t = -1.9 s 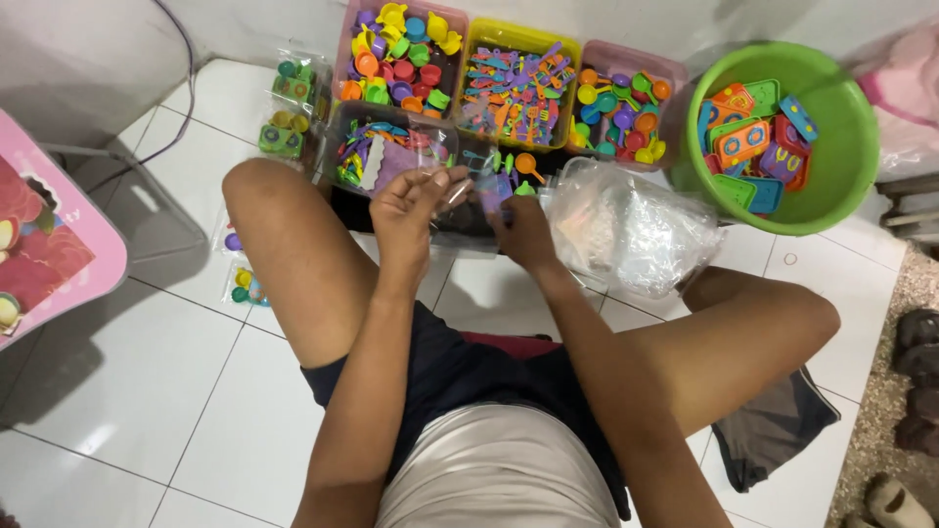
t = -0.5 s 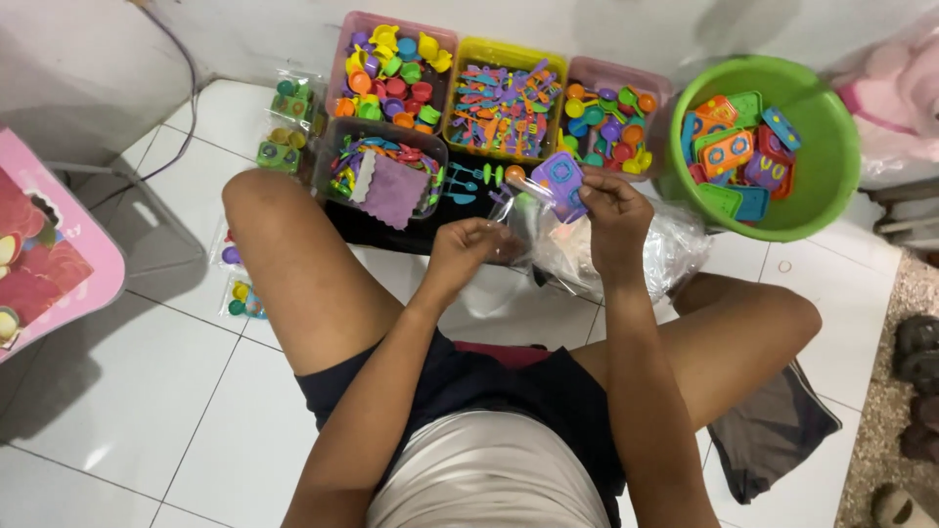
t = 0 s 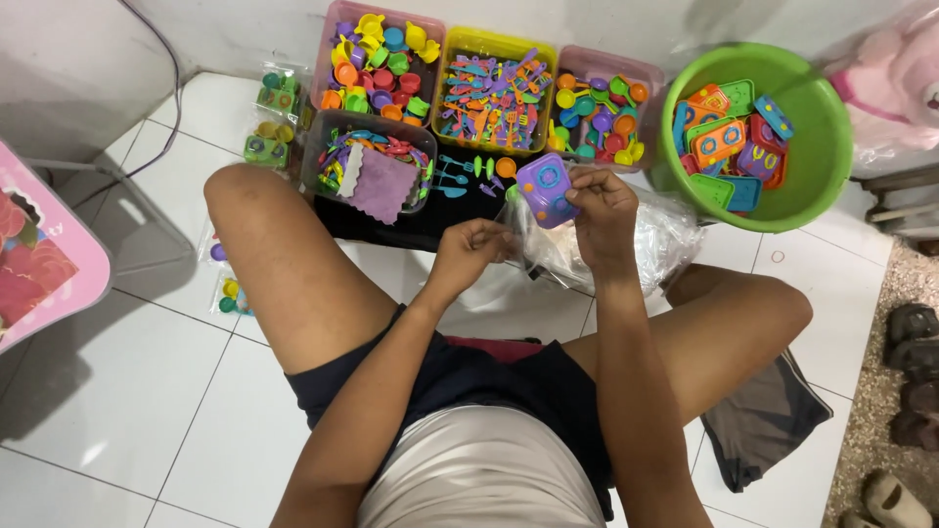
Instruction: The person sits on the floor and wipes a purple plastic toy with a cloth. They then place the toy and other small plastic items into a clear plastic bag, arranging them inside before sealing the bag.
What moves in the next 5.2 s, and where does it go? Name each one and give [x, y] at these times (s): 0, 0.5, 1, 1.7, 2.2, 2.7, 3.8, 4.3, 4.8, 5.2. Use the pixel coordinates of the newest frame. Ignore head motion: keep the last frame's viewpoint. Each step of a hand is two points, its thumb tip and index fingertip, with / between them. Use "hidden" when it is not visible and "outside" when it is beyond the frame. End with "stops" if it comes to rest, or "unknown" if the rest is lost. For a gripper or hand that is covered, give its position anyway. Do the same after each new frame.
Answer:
purple toy stove: [549, 191] [546, 206] [552, 200] [541, 209] [547, 188] [533, 195] [529, 228] [526, 223] [517, 225] [527, 164]
clear plastic bag: [514, 227] [513, 234] [512, 231] [509, 231] [514, 228] [510, 230] [519, 246] [521, 247] [511, 245] [523, 156]
left hand: [508, 241]/[510, 231] [509, 241]/[510, 230] [512, 241]/[510, 231] [509, 238]/[508, 230] [509, 240]/[509, 232] [504, 238]/[503, 229] [516, 232]/[521, 225] [510, 230]/[516, 213] [496, 221]/[503, 212] [502, 154]/[515, 156]
right hand: [568, 191]/[580, 186] [563, 200]/[573, 193] [570, 194]/[580, 189] [558, 202]/[565, 195] [571, 189]/[577, 181] [555, 193]/[563, 186] [533, 215]/[536, 207] [553, 226]/[558, 209] [541, 221]/[551, 220] [558, 160]/[565, 162]

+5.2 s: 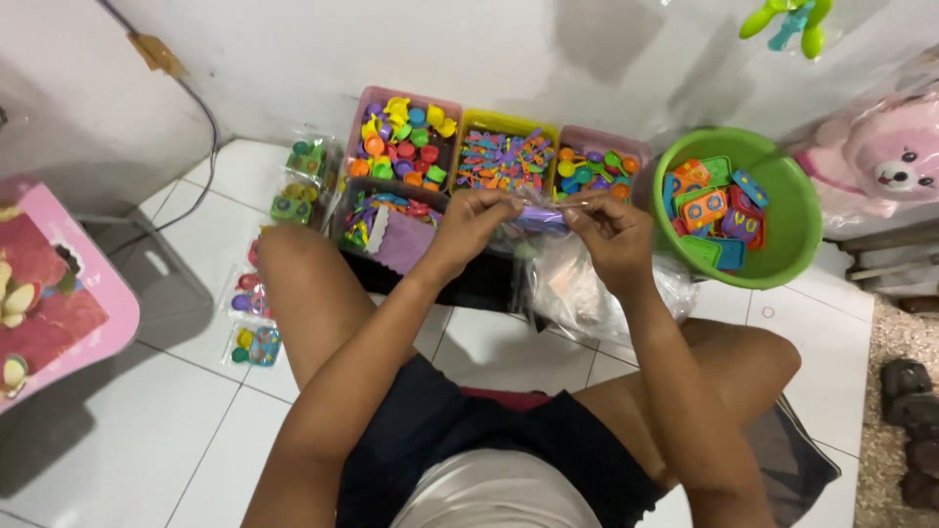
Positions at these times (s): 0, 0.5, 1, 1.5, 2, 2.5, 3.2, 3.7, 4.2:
purple toy stove: [540, 217] [538, 222] [555, 219] [560, 224] [578, 223] [584, 219] [564, 230] [529, 242] [508, 210]
clear plastic bag: [537, 210] [538, 204] [552, 202] [568, 205] [583, 205] [593, 202] [579, 201] [554, 185] [506, 162]
left hand: [520, 208]/[531, 210] [528, 189]/[538, 200] [550, 241]/[552, 193] [549, 246]/[552, 224] [550, 257]/[556, 245] [557, 252]/[560, 240] [559, 250]/[559, 209] [526, 227]/[530, 213] [505, 173]/[517, 161]
right hand: [566, 214]/[572, 216] [559, 218]/[558, 212] [584, 210]/[582, 208] [582, 217]/[589, 206] [605, 208]/[611, 205] [602, 208]/[611, 205] [592, 189]/[601, 186] [589, 160]/[599, 137] [542, 170]/[547, 164]

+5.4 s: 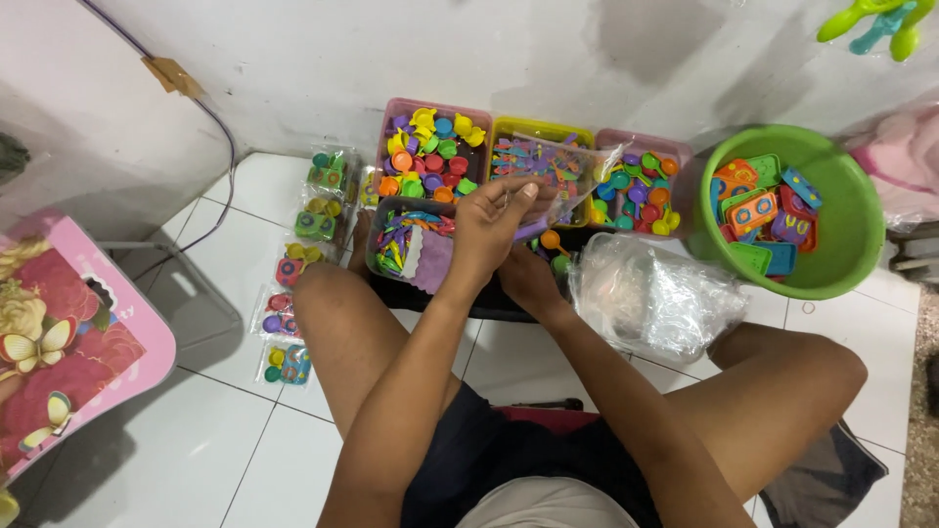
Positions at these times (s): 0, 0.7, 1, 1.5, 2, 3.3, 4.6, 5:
purple toy stove: [531, 227] [532, 225] [531, 224] [529, 222] [532, 226] [561, 247] [591, 254] [608, 247]
clear plastic bag: [555, 179] [555, 171] [554, 173] [551, 173] [555, 175] [572, 186] [603, 216] [625, 221]
small purple toy pieces: hidden hidden hidden hidden [557, 237] [595, 211] [690, 219] [693, 199]
left hand: [535, 186]/[543, 179] [527, 181]/[537, 174] [530, 182]/[539, 175] [532, 180]/[540, 175] [531, 181]/[541, 174] [555, 213]/[558, 197] [586, 228]/[593, 208] [638, 262]/[616, 190]
right hand: [496, 255]/[498, 262] [532, 270]/[526, 259] [532, 264]/[527, 259] [535, 265]/[531, 260] [554, 248]/[556, 224] [586, 219]/[606, 204] [650, 213]/[672, 206] [631, 228]/[635, 224]

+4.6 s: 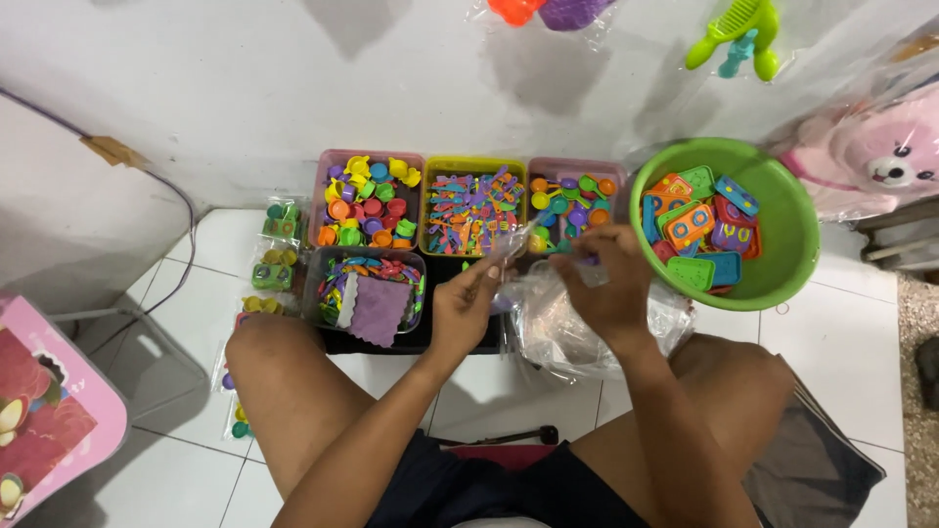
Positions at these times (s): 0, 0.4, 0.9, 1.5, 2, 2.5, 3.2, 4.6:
purple toy stove: [503, 299] [510, 294] [507, 303] [493, 249] [494, 294] [494, 284] [489, 282] [493, 272]
clear plastic bag: [511, 261] [523, 268] [528, 259] [524, 211] [509, 252] [504, 251] [505, 246] [511, 229]
small purple toy pieces: [587, 260] [585, 241] [583, 216] [581, 185] [552, 221] [531, 229] [550, 221] [522, 217]
left hand: [495, 274]/[501, 254] [541, 306]/[507, 240] [505, 243]/[510, 199] [495, 224]/[499, 207] [514, 256]/[520, 236] [516, 260]/[519, 233] [504, 240]/[516, 230] [487, 227]/[501, 213]
right hand: [547, 258]/[572, 248] [532, 273]/[534, 269] [546, 252]/[553, 246] [589, 186]/[596, 171] [523, 218]/[524, 211] [518, 234]/[517, 220] [524, 223]/[525, 210] [522, 232]/[537, 174]

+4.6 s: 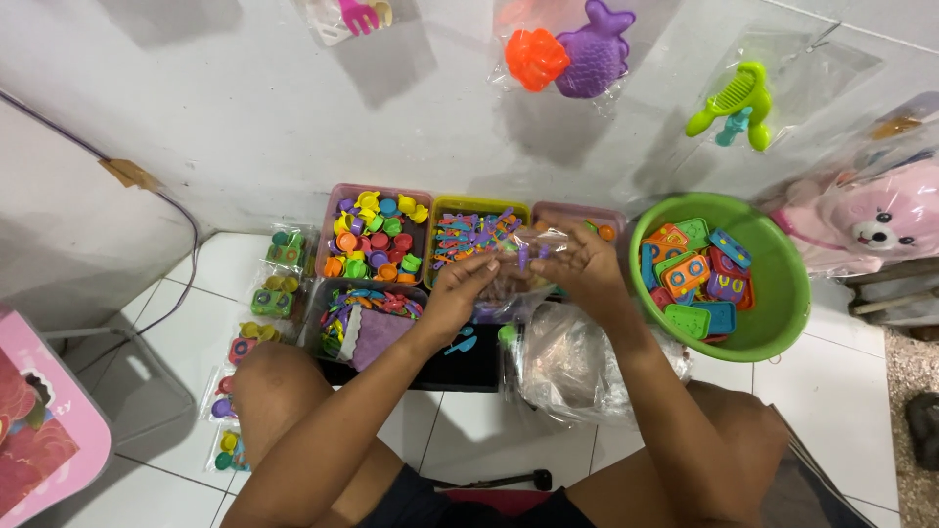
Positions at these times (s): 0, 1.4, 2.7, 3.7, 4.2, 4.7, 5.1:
purple toy stove: [502, 308] [521, 307] [525, 294] [526, 281] stops
clear plastic bag: [521, 267] [529, 263] [541, 212] [546, 202] stops
small purple toy pieces: [531, 255] [526, 277] [530, 270] [519, 270] stops
left hand: [498, 264]/[511, 251] [520, 300]/[530, 286] [515, 284]/[524, 274] [504, 285]/[519, 266] stops
right hand: [531, 270]/[546, 215] [540, 270]/[540, 253] [549, 253]/[552, 238] [545, 261]/[548, 249] [541, 262]/[543, 258] [538, 261]/[541, 262] [534, 249]/[541, 263]

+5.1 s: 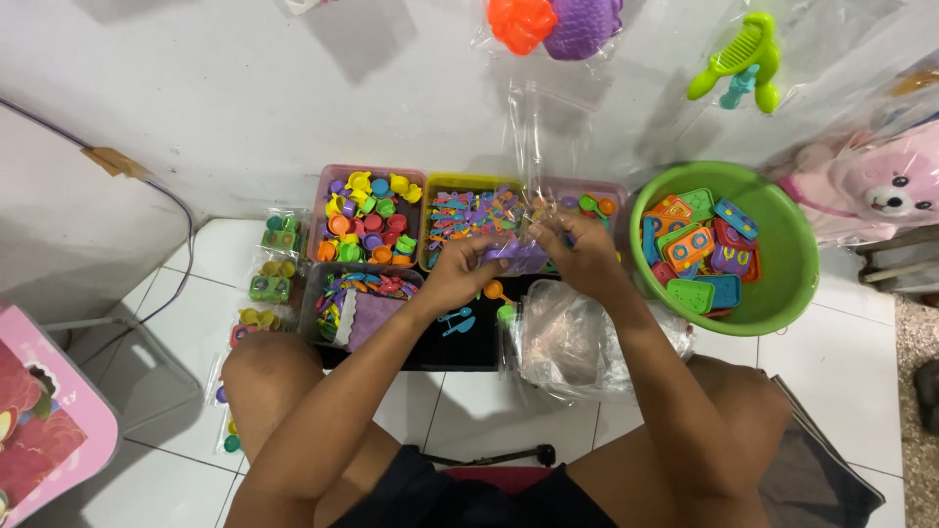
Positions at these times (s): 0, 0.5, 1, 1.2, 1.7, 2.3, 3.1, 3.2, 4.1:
purple toy stove: [519, 258] [516, 256] [516, 255] [519, 266] [518, 257] [497, 279] [447, 287] [444, 291] [442, 281]
clear plastic bag: [541, 173] [543, 170] [538, 167] [533, 173] [531, 170] [494, 223] [448, 224] [447, 224] [454, 219]
small green toy pieces: [476, 291] [476, 291] [476, 291] [476, 291] [476, 291] [476, 291] hidden hidden [465, 311]
left hand: [500, 266]/[514, 246] [499, 261]/[513, 243] [502, 254]/[515, 240] [508, 257]/[515, 241] [503, 250]/[513, 234] [478, 229]/[494, 216] [443, 226]/[455, 218] [443, 227]/[455, 218] [436, 223]/[450, 218]
right hand: [527, 226]/[534, 241] [529, 231]/[529, 220] [531, 226]/[534, 220] [531, 223]/[534, 217] [531, 233]/[538, 225] [512, 262]/[514, 248] [473, 310]/[466, 305] [470, 309]/[468, 314] [471, 316]/[472, 312]

